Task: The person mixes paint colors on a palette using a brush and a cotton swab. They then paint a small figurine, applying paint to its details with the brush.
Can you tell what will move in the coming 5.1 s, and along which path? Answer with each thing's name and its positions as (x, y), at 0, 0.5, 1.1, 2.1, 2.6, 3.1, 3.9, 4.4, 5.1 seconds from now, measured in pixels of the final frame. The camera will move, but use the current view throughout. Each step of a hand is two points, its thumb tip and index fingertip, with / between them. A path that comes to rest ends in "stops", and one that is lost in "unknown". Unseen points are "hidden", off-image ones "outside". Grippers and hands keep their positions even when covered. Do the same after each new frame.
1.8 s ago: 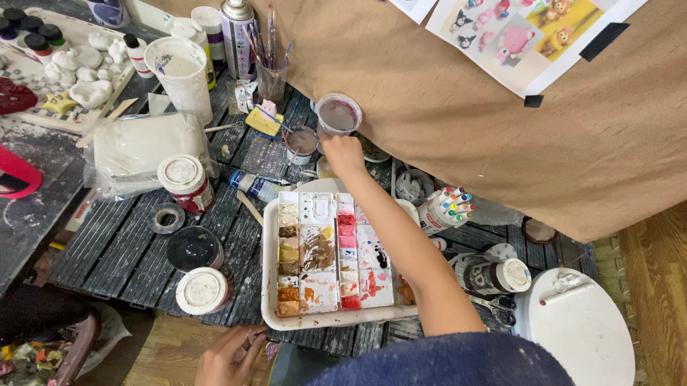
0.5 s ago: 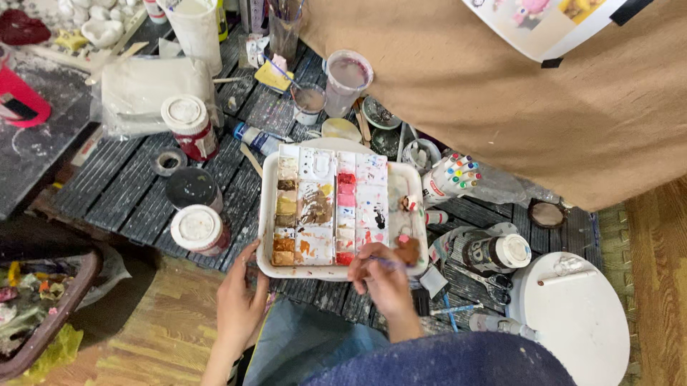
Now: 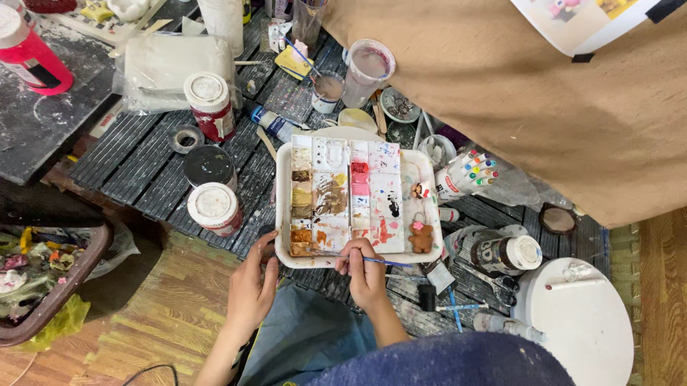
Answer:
thin blue paintbrush: (363, 258) (353, 254) (376, 254) (349, 288) (367, 263) (354, 252) (378, 259) (363, 274) (362, 272)
right hand: (354, 248)/(345, 254) (347, 246)/(337, 254) (378, 247)/(369, 247) (341, 278)/(344, 272) (348, 254)/(345, 254) (341, 246)/(334, 252) (373, 252)/(366, 253) (343, 264)/(340, 260) (347, 263)/(342, 261)

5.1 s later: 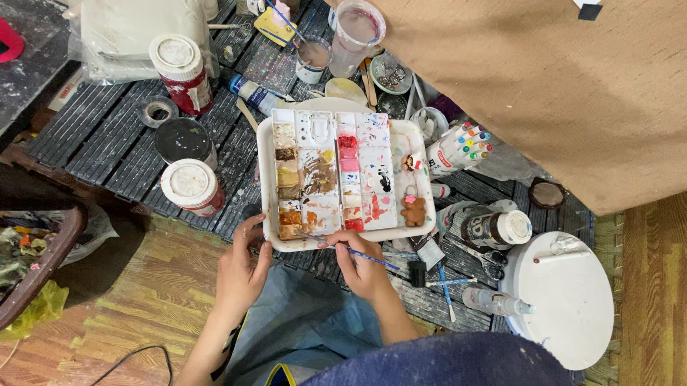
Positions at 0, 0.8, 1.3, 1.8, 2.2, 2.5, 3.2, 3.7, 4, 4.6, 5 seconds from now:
thin blue paintbrush: (354, 252) (366, 241) (366, 247) (361, 262) (375, 250) (371, 257) (368, 252) (351, 263) (334, 264) (351, 241) (379, 233)
right hand: (339, 244)/(334, 242) (362, 235)/(352, 237) (361, 241)/(353, 239) (352, 255)/(347, 248) (372, 246)/(365, 244) (367, 251)/(359, 246) (360, 245)/(353, 239) (340, 254)/(341, 247) (323, 256)/(328, 253) (341, 234)/(342, 234) (381, 228)/(370, 228)

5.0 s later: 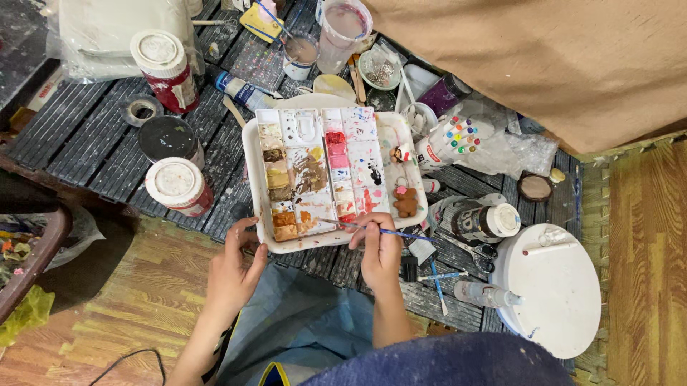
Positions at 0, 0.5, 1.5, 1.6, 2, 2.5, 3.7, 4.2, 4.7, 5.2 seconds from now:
thin blue paintbrush: (370, 228) (368, 230) (358, 243) (358, 243) (356, 244) (358, 241) (399, 243) (443, 276) (398, 311) (379, 314)
small jar of white paint: (178, 149) (178, 149) (178, 149) (178, 149) (178, 149) (178, 149) hidden (228, 112) (365, 301) (346, 304)
black jar lid: (166, 139) (166, 139) (166, 139) (166, 139) (166, 139) (166, 139) hidden (213, 130) (380, 309) (367, 310)
left hand: (265, 246)/(251, 219) (264, 246)/(251, 218) (264, 246)/(250, 218) (264, 246)/(250, 218) (266, 247)/(251, 220) (268, 247)/(252, 220) (202, 145)/(157, 110) (232, 172)/(198, 120) (360, 326)/(374, 286) (339, 330)/(362, 285)
right hand: (373, 223)/(362, 223) (363, 226)/(356, 226) (351, 239)/(347, 236) (349, 240)/(345, 238) (345, 238)/(341, 237) (350, 236)/(343, 236) (412, 252)/(403, 242) (437, 276)/(434, 266) (353, 320)/(393, 306) (345, 323)/(377, 308)

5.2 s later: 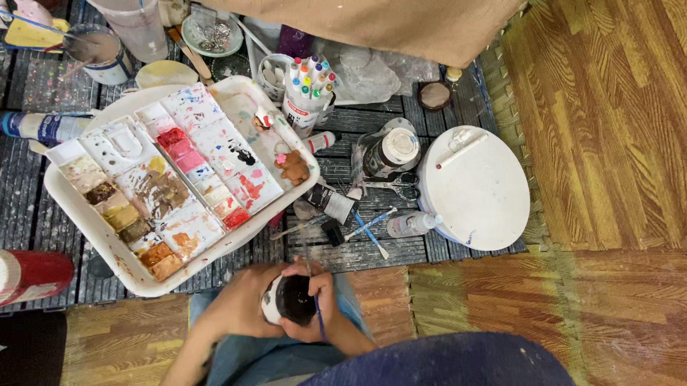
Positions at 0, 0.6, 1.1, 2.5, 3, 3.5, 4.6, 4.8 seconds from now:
thin blue paintbrush: (316, 295) (314, 281) (340, 283) (420, 269) (326, 286) (324, 286) (382, 254) (359, 270)
small jar of white paint: (276, 301) (276, 296) (272, 268) (272, 266) (274, 269) (272, 269) (265, 269) (265, 269)
black jar lid: (297, 299) (300, 293) (321, 261) (310, 246) stops
paint-stained blue cotton swab: (371, 223) (371, 223) (371, 223) (356, 255) (297, 272) (291, 270) (327, 245) (297, 256)
left hand: (282, 327)/(291, 273) (278, 324)/(285, 287) (285, 291)/(271, 244) (279, 285)/(253, 247) (270, 285)/(258, 246) (269, 284)/(256, 246) (274, 299)/(237, 252) (228, 315)/(213, 286)
right hand: (283, 319)/(311, 291) (296, 318)/(310, 282) (305, 280)/(336, 263) (397, 258)/(413, 271) (296, 287)/(320, 294) (293, 281)/(316, 291) (365, 241)/(378, 253) (333, 252)/(351, 265)

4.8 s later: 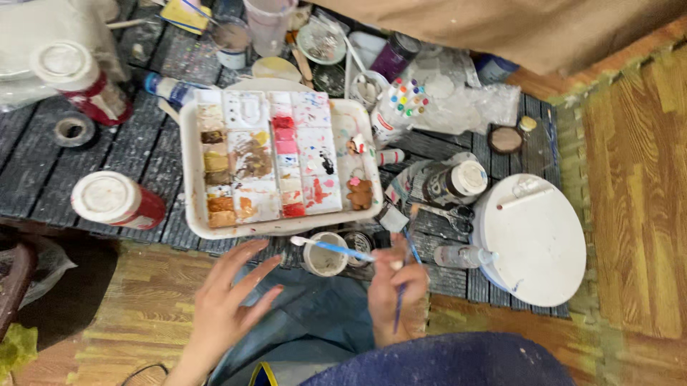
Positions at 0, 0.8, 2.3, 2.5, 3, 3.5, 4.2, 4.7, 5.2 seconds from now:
thin blue paintbrush: (404, 279) (320, 248) (276, 244) (275, 244) (274, 245) (273, 241) (275, 239) (265, 235) (259, 229)
paint-stained blue cotton swab: (346, 252) (173, 230) (171, 235) (168, 236) (166, 236) (151, 241) (144, 249) (136, 251) (134, 253)
left hand: (279, 290)/(275, 259) (194, 227)/(188, 222) (186, 225)/(184, 223) (185, 226)/(181, 223) (185, 226)/(181, 225) (167, 227)/(165, 227) (161, 232)/(162, 232) (144, 239)/(149, 233) (144, 239)/(150, 235)
right hand: (381, 256)/(396, 272) (317, 245)/(314, 235) (267, 239)/(269, 238) (263, 240)/(266, 239) (263, 239)/(265, 238) (261, 236)/(264, 235) (256, 232)/(259, 230) (245, 230)/(250, 230) (243, 225)/(246, 225)

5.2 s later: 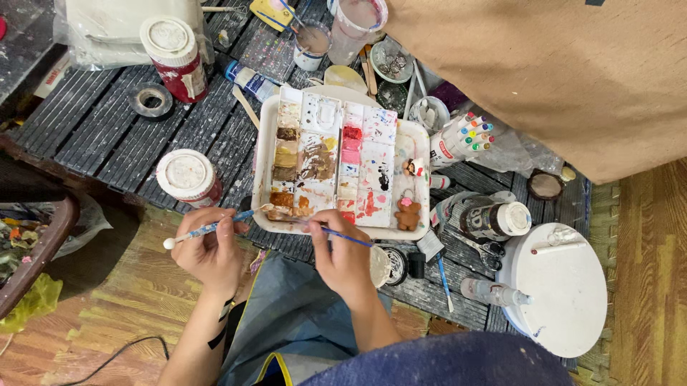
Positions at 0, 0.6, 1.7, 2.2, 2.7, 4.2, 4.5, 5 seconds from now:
paint-stained blue cotton swab: (217, 225) (218, 225) (233, 215) (237, 213) (241, 214) (242, 216) stops
left hand: (225, 215)/(228, 212) (226, 215)/(230, 212) (230, 210)/(238, 204) (238, 208)/(249, 203) (237, 210)/(249, 205) (240, 212)/(253, 206) stops

